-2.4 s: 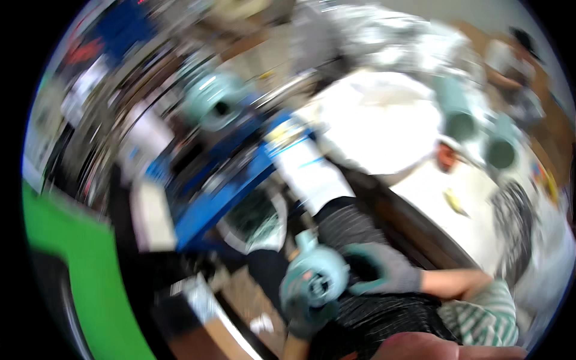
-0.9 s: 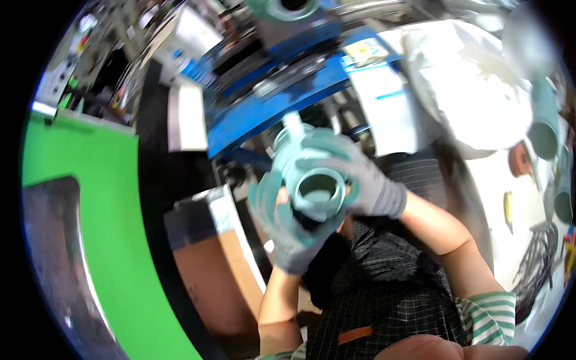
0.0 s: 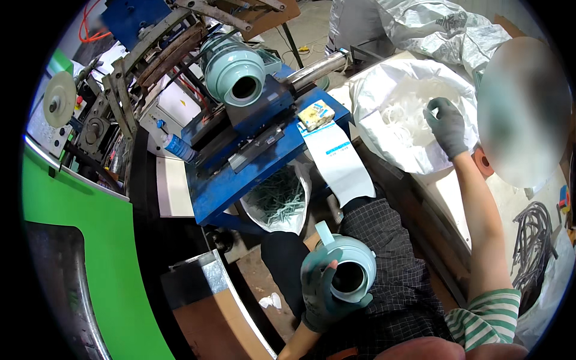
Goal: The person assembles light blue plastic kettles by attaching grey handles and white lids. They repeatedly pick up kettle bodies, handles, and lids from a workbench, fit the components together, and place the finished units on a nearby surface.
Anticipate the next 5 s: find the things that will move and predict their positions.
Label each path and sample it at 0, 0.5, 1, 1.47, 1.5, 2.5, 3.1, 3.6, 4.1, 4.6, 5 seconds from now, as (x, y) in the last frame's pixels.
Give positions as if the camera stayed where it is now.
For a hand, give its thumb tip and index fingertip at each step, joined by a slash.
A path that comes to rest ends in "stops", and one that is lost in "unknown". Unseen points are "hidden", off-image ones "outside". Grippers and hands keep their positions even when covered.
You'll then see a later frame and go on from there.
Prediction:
light blue kettle body: (346, 264) (333, 261) (327, 257) (322, 255) (322, 254) (329, 266) (329, 266) (354, 267) (339, 256) (337, 260) (344, 255)
small blue and white sticker: (332, 152) (332, 152) (332, 152) (332, 152) (332, 152) (332, 152) (334, 152) (327, 243) (296, 258) (300, 258) (311, 233)
white plastic ring: (434, 112) (326, 255) hidden hidden hidden hidden hidden hidden hidden hidden hidden
left hand: (371, 291)/(334, 259) (347, 279)/(331, 263) (338, 283)/(322, 274) (317, 281)/(305, 263) (315, 279)/(305, 261) (317, 181)/(308, 164) (327, 162)/(324, 155) (322, 254)/(318, 249) (295, 265)/(292, 258) (297, 266)/(294, 269) (299, 242)/(275, 232)
right hand: (426, 112)/(429, 107) (348, 270)/(339, 260) (350, 287)/(332, 277) (333, 282)/(325, 275) (334, 283)/(325, 276) (338, 153)/(330, 149) (340, 159)/(338, 152) (407, 257)/(390, 253) (396, 308)/(406, 243) (391, 309)/(406, 249) (410, 301)/(408, 236)

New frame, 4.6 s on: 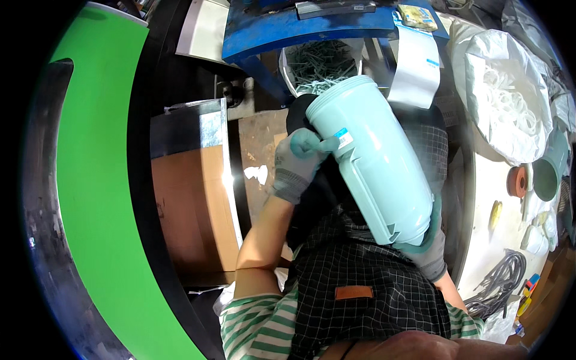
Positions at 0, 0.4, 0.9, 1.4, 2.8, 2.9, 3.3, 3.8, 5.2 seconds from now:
light blue kettle body: (373, 162) (388, 161) (520, 103) (512, 34) outside stops
light blue kettle body: hidden hidden outside outside (424, 200) (425, 199) (423, 198) (428, 193) (394, 201)
grey curved handle: hidden hidden hidden hidden hidden hidden hidden (510, 234) (271, 48)
small blue and white sticker: (343, 138) (369, 117) hidden hidden hidden hidden hidden hidden hidden
left hand: (328, 146)/(322, 147) (345, 120)/(322, 96) outside (410, 98)/(395, 89) (365, 198)/(355, 189) (365, 197)/(357, 189) (366, 195)/(360, 182) (368, 198)/(366, 190) (261, 95)/(275, 102)
right hand: (391, 244)/(436, 195) (416, 248)/(443, 185) (517, 207)/(522, 178) (538, 112)/(535, 91) (502, 283)/(499, 291) (498, 291)/(492, 299) (486, 269)/(488, 275) (505, 258)/(501, 265) (380, 232)/(404, 190)

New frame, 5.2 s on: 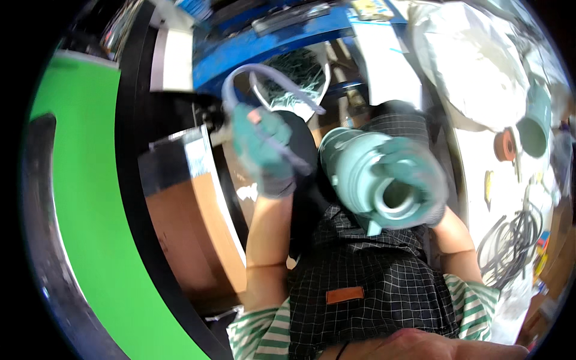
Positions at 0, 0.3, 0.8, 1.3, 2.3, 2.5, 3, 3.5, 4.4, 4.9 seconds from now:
light blue kettle body: (373, 175) (380, 184) (376, 195) (356, 205) (494, 155) (539, 124) (542, 190) stops
grey curved handle: (245, 69) (335, 84) (344, 88) (354, 93) (300, 25) hidden hidden hidden hidden hidden
left hand: (243, 113)/(257, 118) (323, 107)/(335, 120) (332, 171)/(343, 162) (312, 250)/(299, 224) (288, 192)/(225, 109) (305, 124)/(287, 93) (337, 142)/(323, 121) (350, 136)/(341, 123) (362, 135)/(355, 120) (361, 138)/(356, 122)
right hand: (375, 216)/(386, 171) (397, 221)/(420, 165) (416, 225)/(417, 170) (397, 131)/(375, 101) (463, 149)/(444, 135) (524, 176)/(521, 165) (519, 174)/(523, 170) (311, 155)/(310, 134) (322, 152)/(322, 141) (323, 152)/(322, 140)

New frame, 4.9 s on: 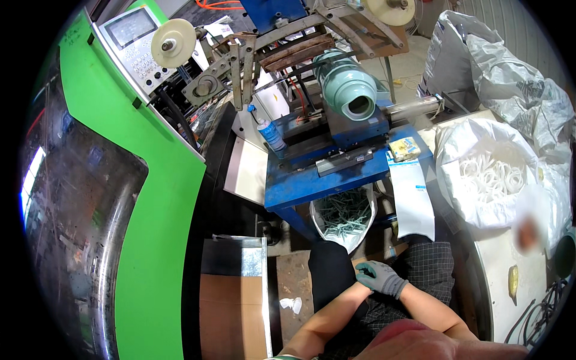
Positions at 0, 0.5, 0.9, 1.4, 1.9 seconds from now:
left hand: (397, 265)/(394, 251) (394, 268)/(391, 253) (389, 271)/(387, 256) (385, 272)/(383, 257) (382, 269)/(382, 251)
right hand: (357, 278)/(359, 268) (357, 278)/(359, 266) (354, 281)/(354, 272) (355, 284)/(354, 275) (376, 252)/(375, 245)

